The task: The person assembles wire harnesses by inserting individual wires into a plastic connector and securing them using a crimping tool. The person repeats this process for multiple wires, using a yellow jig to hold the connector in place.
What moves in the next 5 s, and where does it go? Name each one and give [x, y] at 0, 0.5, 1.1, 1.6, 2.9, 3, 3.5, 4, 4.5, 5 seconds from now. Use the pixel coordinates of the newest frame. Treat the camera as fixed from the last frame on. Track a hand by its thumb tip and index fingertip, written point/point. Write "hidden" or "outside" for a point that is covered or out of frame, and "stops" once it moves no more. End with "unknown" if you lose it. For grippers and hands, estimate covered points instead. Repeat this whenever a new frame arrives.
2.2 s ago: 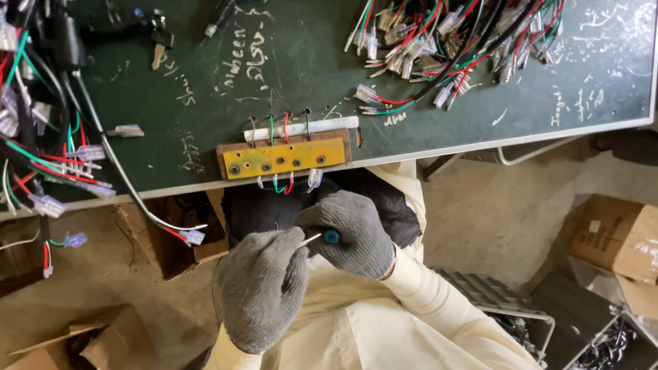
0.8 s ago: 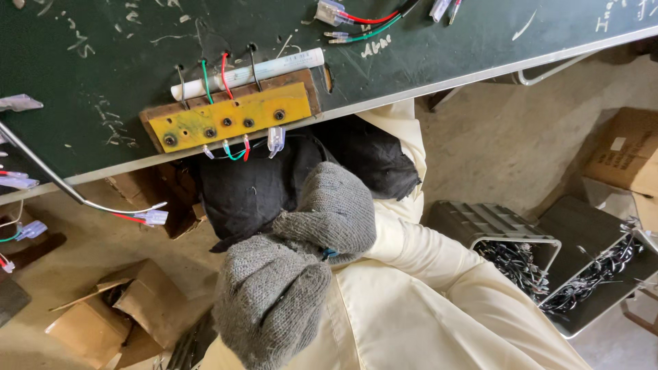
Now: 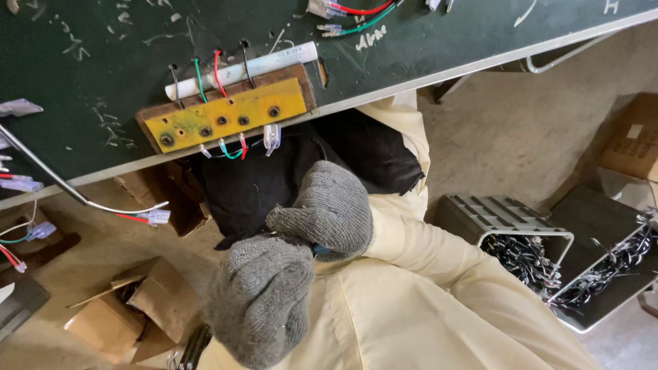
key switch wire harness with blue cap: [320, 247] [313, 240] [295, 221] [258, 203] hidden hidden hidden hidden hidden hidden
key switch wire harness with blue cap and key ring: [36, 162] [36, 162] [36, 162] [36, 162] [36, 162] [36, 162] outside outside [211, 165] [302, 224]
left hand: [309, 280]/[296, 269] [311, 275]/[299, 264] [306, 248]/[290, 233] [320, 282]/[311, 272] [306, 166]/[270, 129] [175, 151]/[107, 119] outside outside [162, 183]/[101, 148] [109, 157]/[43, 138]
right hand: [286, 238]/[274, 214] [272, 234]/[268, 210] [280, 253]/[272, 224] [280, 278]/[272, 259] [381, 137]/[412, 83] [367, 126]/[382, 78] [344, 131]/[355, 89] [307, 206]/[297, 167] [227, 167]/[212, 154] [406, 221]/[366, 235]

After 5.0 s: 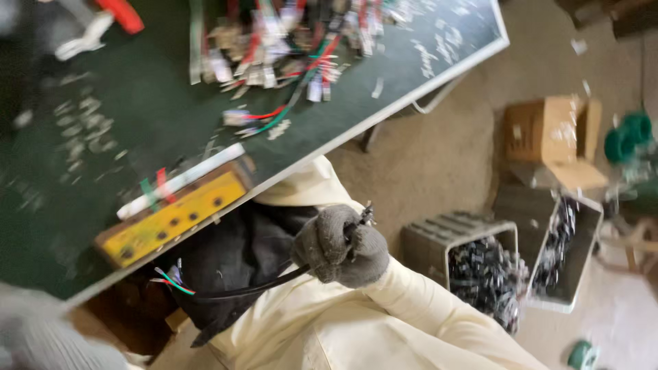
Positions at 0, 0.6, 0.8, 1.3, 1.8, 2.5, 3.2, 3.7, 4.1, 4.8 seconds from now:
key switch wire harness with blue cap and key ring: [293, 274] [252, 325] [282, 323] [290, 253] [284, 243] [273, 247] [278, 250] [279, 244] [285, 242] [283, 249]
left hand: [123, 266]/[73, 263] [199, 289]/[187, 280] [203, 290]/[194, 279] [246, 285]/[235, 279] [220, 282]/[200, 281] [237, 275]/[225, 269] [238, 274]/[236, 264] [241, 267]/[236, 263] [245, 264]/[238, 267] [239, 273]/[233, 277]
right hand: [366, 235]/[343, 257] [331, 336]/[319, 347] [330, 340]/[318, 358] [268, 271]/[258, 250] [263, 257]/[264, 253] [265, 251]/[264, 237] [265, 267]/[251, 242] [254, 265]/[255, 253] [260, 257]/[264, 247] [262, 266]/[259, 251]

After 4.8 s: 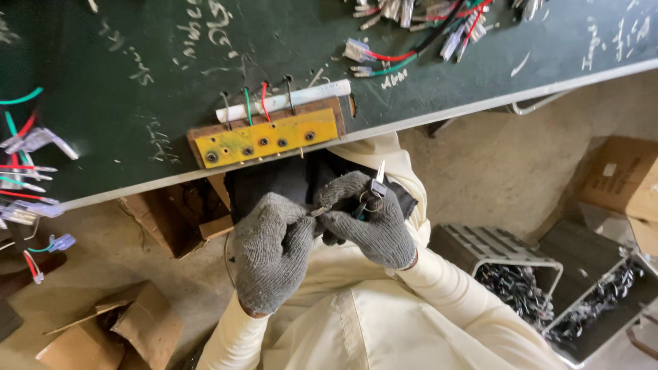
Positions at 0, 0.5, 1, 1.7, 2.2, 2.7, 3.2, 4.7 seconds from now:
key switch wire harness with blue cap and key ring: [350, 208] [347, 210] [343, 202] [321, 204] [323, 195] [320, 188] [322, 190] [328, 170]
left hand: [306, 216]/[301, 219] [305, 214]/[298, 216] [293, 207]/[295, 201] [263, 211]/[258, 209] [291, 210]/[289, 206] [286, 197]/[282, 196] [284, 195]/[280, 192] [282, 159]/[274, 168]
right hand: [327, 217]/[327, 201] [324, 218]/[324, 207] [334, 216]/[325, 183] [321, 190]/[309, 185] [315, 185]/[306, 178] [307, 161]/[303, 175] [308, 162]/[304, 178] [305, 156]/[304, 157]

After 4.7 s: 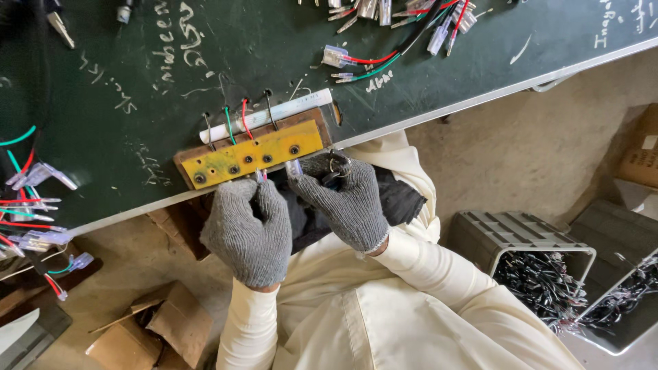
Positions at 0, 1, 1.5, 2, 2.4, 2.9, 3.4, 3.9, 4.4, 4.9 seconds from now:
key switch wire harness with blue cap and key ring: [317, 185] [314, 188] [313, 191] [316, 193] [315, 210] [302, 231] [289, 211] [292, 222] [292, 230] [297, 222]
left hand: [269, 178]/[261, 189] [250, 179]/[246, 190] [234, 190]/[237, 204] [237, 188]/[228, 194] [253, 194]/[238, 202] [318, 255]/[293, 251] [307, 235]/[283, 244] [318, 248]/[295, 239] [284, 248]/[264, 238] [234, 188]/[226, 193]
right hand: [291, 174]/[293, 172] [291, 172]/[292, 175] [290, 173]/[291, 174] [306, 188]/[308, 185] [302, 231]/[295, 217] [298, 263]/[275, 235] [291, 242]/[281, 228] [287, 257]/[256, 235] [282, 260]/[269, 224] [293, 247]/[281, 240]

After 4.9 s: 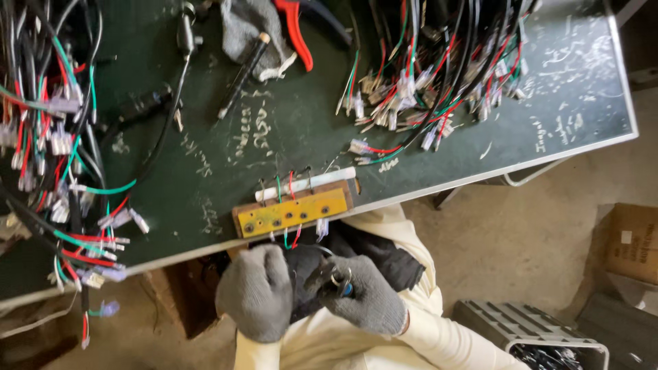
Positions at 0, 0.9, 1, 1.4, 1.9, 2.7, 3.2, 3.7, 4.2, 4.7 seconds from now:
key switch wire harness with blue cap and key ring: [329, 272] [337, 275] [339, 276] [342, 277] [331, 261] [337, 269] [334, 269] [335, 265] [334, 271] [333, 274]
left hand: [281, 239]/[274, 243] [309, 229]/[300, 240] [309, 234]/[299, 241] [309, 237]/[301, 241] [362, 291]/[341, 283] [352, 294]/[326, 281] [298, 232]/[283, 240] [295, 228]/[284, 238] [296, 235]/[281, 237] [294, 246]/[284, 245]
right hand: [323, 297]/[313, 290] [331, 299]/[319, 291] [331, 299]/[322, 290] [335, 299]/[327, 291] [325, 294]/[310, 258] [321, 297]/[316, 259] [331, 292]/[316, 274] [332, 289]/[320, 277] [330, 294]/[318, 280] [332, 295]/[318, 284]

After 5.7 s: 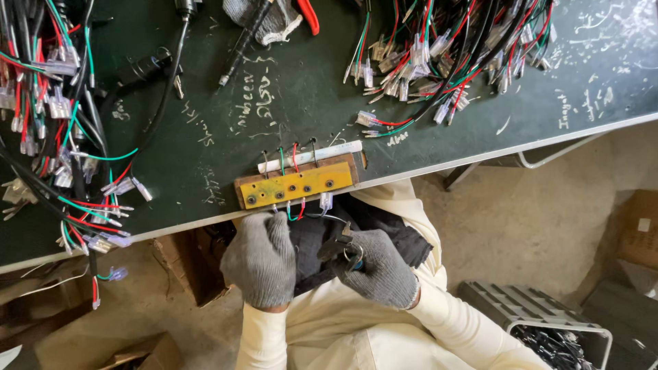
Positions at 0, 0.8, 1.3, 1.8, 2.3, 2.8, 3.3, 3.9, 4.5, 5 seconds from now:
key switch wire harness with blue cap and key ring: [339, 245] [335, 249] [361, 253] [339, 272] [340, 285] [345, 289] [340, 280] [358, 259] [357, 299] [345, 276]
left hand: [284, 209]/[272, 219] [279, 203]/[272, 213] [371, 303]/[355, 279] [329, 279]/[324, 254] [322, 279]/[314, 271] [319, 277]/[318, 268] [313, 268]/[312, 261] [355, 278]/[331, 250] [294, 250]/[290, 243] [329, 285]/[317, 279]
right hand: [337, 267]/[325, 256] [331, 268]/[320, 259] [384, 245]/[374, 257] [339, 293]/[337, 269] [346, 310]/[359, 282] [354, 317]/[349, 280] [340, 295]/[329, 268] [396, 244]/[366, 245] [400, 329]/[379, 329] [346, 288]/[336, 260]

